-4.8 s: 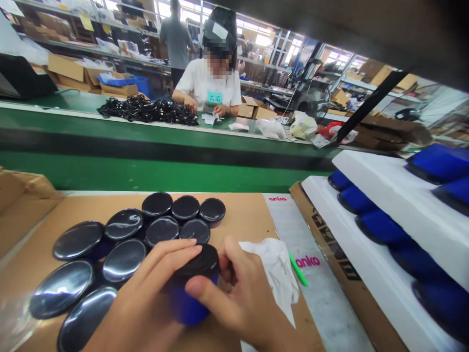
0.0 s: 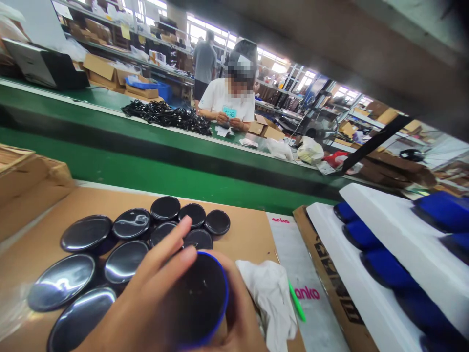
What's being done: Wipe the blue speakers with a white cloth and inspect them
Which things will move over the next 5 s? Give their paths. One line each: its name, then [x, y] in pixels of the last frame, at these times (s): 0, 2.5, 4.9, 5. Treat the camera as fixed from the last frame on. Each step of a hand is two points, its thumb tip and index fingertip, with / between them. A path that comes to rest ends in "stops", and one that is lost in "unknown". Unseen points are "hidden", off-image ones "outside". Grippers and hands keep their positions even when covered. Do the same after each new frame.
blue speaker with black top: [194, 298] [142, 287] hidden hidden
blue speaker with black top: hidden hidden [200, 313] [188, 294]
left hand: [199, 313]/[200, 254] [176, 297]/[193, 297] [182, 305]/[202, 263] [180, 292]/[194, 265]

